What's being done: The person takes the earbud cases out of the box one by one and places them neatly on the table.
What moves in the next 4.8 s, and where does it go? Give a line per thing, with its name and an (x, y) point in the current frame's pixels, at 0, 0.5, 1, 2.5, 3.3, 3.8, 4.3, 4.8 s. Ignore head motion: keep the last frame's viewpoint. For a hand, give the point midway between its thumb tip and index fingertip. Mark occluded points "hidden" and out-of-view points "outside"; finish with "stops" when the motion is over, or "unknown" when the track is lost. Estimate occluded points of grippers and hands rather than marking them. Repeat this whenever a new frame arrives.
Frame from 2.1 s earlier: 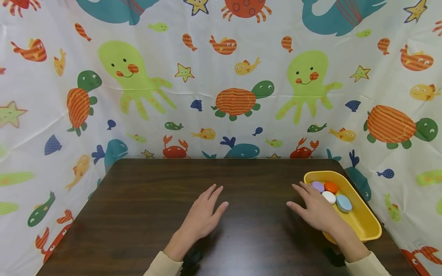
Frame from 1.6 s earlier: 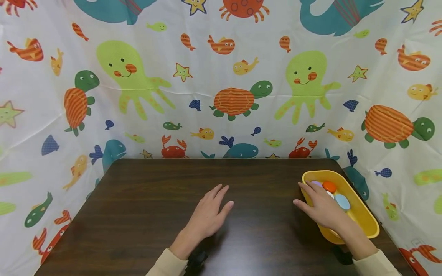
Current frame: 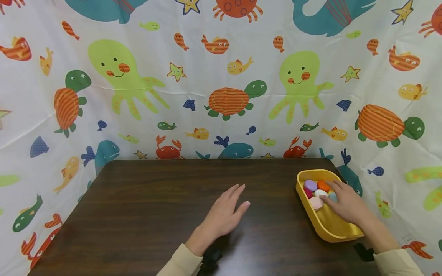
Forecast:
yellow plastic box: (332, 206) (332, 206) (332, 206) (327, 205) (321, 203) (318, 204) (314, 206) (313, 206)
left hand: (233, 193) (238, 194) (240, 195) (243, 196) unknown
right hand: (306, 188) (317, 188) (325, 190) (327, 194) (323, 195) (319, 195) (315, 195) (314, 195)

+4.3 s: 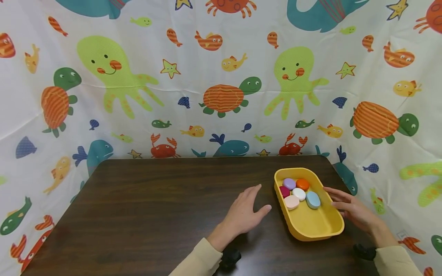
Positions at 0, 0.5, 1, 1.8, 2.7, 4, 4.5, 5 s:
yellow plastic box: (309, 204) (308, 204) (306, 204) (303, 203) (295, 203) (286, 203) (282, 203) (280, 204)
left hand: (251, 194) (258, 191) (265, 194) (267, 197) (259, 197) (249, 197) (246, 197) (243, 197)
right hand: (310, 193) (309, 192) (307, 192) (305, 191) (297, 192) (289, 192) (286, 193) (282, 193)

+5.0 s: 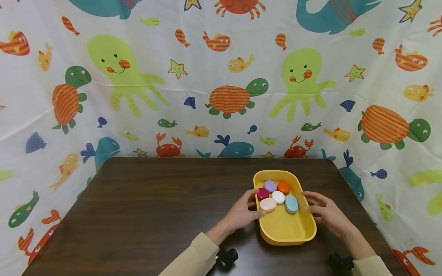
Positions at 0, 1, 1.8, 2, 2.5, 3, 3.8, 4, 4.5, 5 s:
yellow plastic box: (285, 207) (281, 207) (275, 207) (273, 208) (269, 208) (261, 208) (252, 208) (249, 208) (243, 209) (237, 209)
left hand: (248, 199) (244, 199) (238, 200) (237, 201) (232, 201) (226, 201) (216, 201) (213, 201) (207, 201) (203, 201)

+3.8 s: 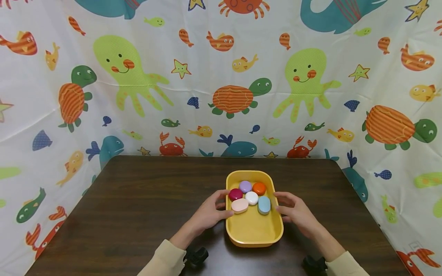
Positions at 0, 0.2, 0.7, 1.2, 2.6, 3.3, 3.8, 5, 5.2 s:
yellow plastic box: (254, 208) (252, 208) (246, 208) (239, 208) (222, 209) (216, 209) (210, 209) (198, 206) (197, 206)
left hand: (218, 200) (216, 200) (210, 200) (205, 200) (189, 201) (183, 200) unknown
right hand: (259, 197) (257, 198) (251, 198) (246, 198) (231, 199) (226, 200) (221, 199) (209, 197) (207, 196)

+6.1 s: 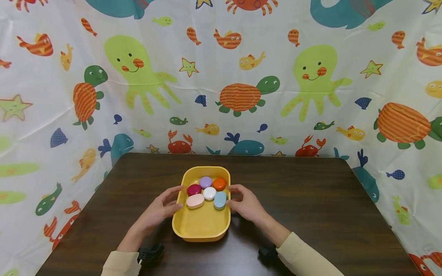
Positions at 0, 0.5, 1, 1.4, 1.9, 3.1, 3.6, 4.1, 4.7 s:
right hand: (213, 193) (215, 189) (208, 189) (200, 191) (190, 194) (178, 208) (179, 211) stops

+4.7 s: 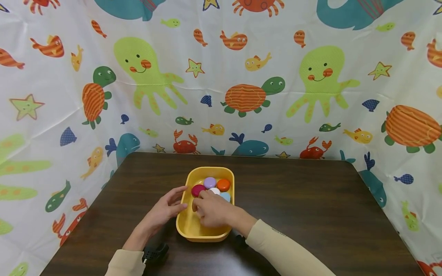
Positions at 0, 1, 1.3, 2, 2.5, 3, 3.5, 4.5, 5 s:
right hand: (185, 213) (192, 204) (196, 200) (209, 191) (218, 181) (224, 178) (226, 176) stops

